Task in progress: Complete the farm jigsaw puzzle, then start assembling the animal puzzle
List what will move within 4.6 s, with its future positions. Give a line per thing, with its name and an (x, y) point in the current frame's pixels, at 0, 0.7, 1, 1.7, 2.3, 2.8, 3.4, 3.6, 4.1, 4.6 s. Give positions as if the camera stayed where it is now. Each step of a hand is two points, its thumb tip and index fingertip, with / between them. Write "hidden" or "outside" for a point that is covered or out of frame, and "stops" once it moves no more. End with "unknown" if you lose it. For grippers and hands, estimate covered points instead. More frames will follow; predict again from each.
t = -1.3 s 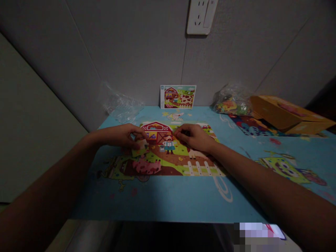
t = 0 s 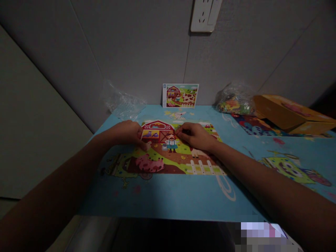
assembled farm jigsaw puzzle: (175, 147) (179, 145) (178, 144) (176, 144) (176, 146) (193, 161) (228, 174) (237, 174) (266, 174) (321, 177)
left hand: (148, 150)/(135, 142) (173, 146)/(172, 131) (161, 149)/(161, 136) (157, 165)/(161, 138) (155, 173)/(168, 150) (155, 194)/(177, 172) (207, 221)/(223, 188) (220, 228)/(234, 188) (280, 238)/(274, 189) outside/(318, 190)
right hand: (178, 135)/(176, 136) (171, 143)/(167, 131) (180, 146)/(181, 131) (188, 151)/(190, 134) (178, 131)/(185, 120) (192, 148)/(200, 131) (223, 157)/(225, 139) (231, 157)/(231, 138) (264, 169)/(269, 157) unknown

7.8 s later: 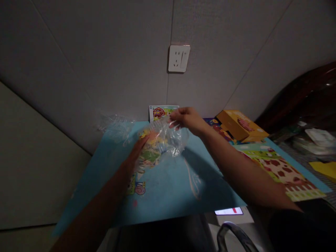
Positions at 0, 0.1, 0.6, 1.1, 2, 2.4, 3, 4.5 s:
clear plastic bag: (164, 140) (161, 144) (163, 155) (163, 157) (165, 154) (164, 154) (152, 146) hidden
pile of animal puzzle pieces: (152, 148) (149, 150) (154, 156) (157, 159) (162, 152) (162, 152) (164, 149) (158, 155)
left hand: (151, 136)/(155, 138) (151, 138)/(155, 140) (151, 138)/(153, 140) (150, 140)/(150, 151) (154, 161)/(152, 153) (154, 158)/(153, 152) (140, 142)/(141, 144) unknown
right hand: (170, 116)/(171, 117) (173, 120)/(169, 124) (165, 147)/(162, 141) (159, 156)/(157, 144) (161, 153)/(164, 140) (161, 155)/(163, 138) (164, 145)/(171, 135) (158, 155)/(162, 140)

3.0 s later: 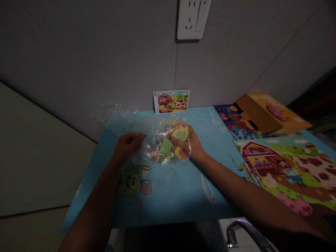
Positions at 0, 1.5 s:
pile of animal puzzle pieces: (171, 143) (165, 150)
right hand: (172, 141)/(180, 127) (165, 151)/(170, 133)

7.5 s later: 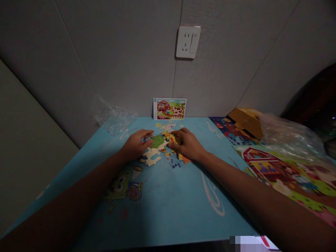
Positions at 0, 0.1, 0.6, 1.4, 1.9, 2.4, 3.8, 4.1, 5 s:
puzzle reference picture booklet: (170, 109) (170, 109) (170, 109) (170, 109) (177, 97) (159, 141) (161, 146) (164, 145) (175, 126)
left hand: (151, 141)/(153, 133) (154, 143)/(153, 133) (156, 149)/(156, 134) (152, 140)/(154, 137) (136, 119)/(139, 120) (142, 129)/(143, 124) (131, 116)/(150, 126) (149, 134)/(150, 125) (152, 134)/(147, 125)
right hand: (169, 145)/(171, 133) (169, 144)/(171, 134) (174, 133)/(178, 135) (185, 121)/(189, 118) (186, 115)/(185, 115) (187, 121)/(185, 116) (180, 130)/(177, 120) (181, 127)/(180, 119) (191, 117)/(188, 118)

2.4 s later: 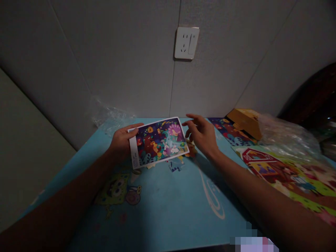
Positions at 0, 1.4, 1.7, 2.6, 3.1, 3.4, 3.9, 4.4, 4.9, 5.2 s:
puzzle reference picture booklet: (159, 142) (160, 148) (163, 146) (174, 128) (173, 120) (170, 114) (167, 109) stops
pile of animal puzzle pieces: (175, 163) (175, 163) (175, 163) (175, 163) (175, 163) (175, 163) (175, 163) (167, 148) (162, 149) (162, 151)
left hand: (140, 130)/(142, 125) (129, 118)/(149, 127) (147, 135)/(149, 126) (151, 136)/(146, 126) (148, 133)/(146, 131) (146, 133)/(146, 130) (145, 134)/(146, 131) (158, 152)/(159, 137) (154, 145)/(151, 134) (161, 159)/(158, 138)
right hand: (187, 122)/(184, 117) (180, 130)/(177, 121) (181, 128)/(179, 119) (191, 118)/(188, 119) (186, 126)/(185, 126) (180, 117)/(182, 118) (176, 117)/(178, 116) unknown

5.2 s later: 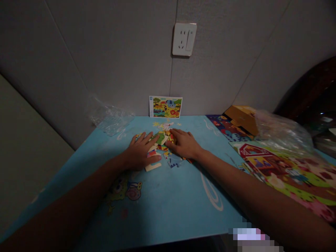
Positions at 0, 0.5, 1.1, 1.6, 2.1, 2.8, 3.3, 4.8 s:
pile of animal puzzle pieces: (161, 148) (162, 149) (165, 147) (164, 148) (170, 149) (172, 149) (165, 147) (162, 142)
left hand: (160, 156)/(158, 135) (156, 152)/(158, 135) (155, 156)/(157, 136) (148, 146)/(158, 135) (151, 146)/(160, 139) (162, 155)/(163, 143) (163, 151)/(162, 146) (147, 132)/(147, 129)
right hand: (165, 144)/(167, 132) (165, 154)/(158, 139) (167, 148)/(165, 136) (169, 150)/(164, 147) (173, 150)/(175, 134) (171, 140)/(181, 136) (159, 144)/(167, 138) (173, 140)/(173, 139)

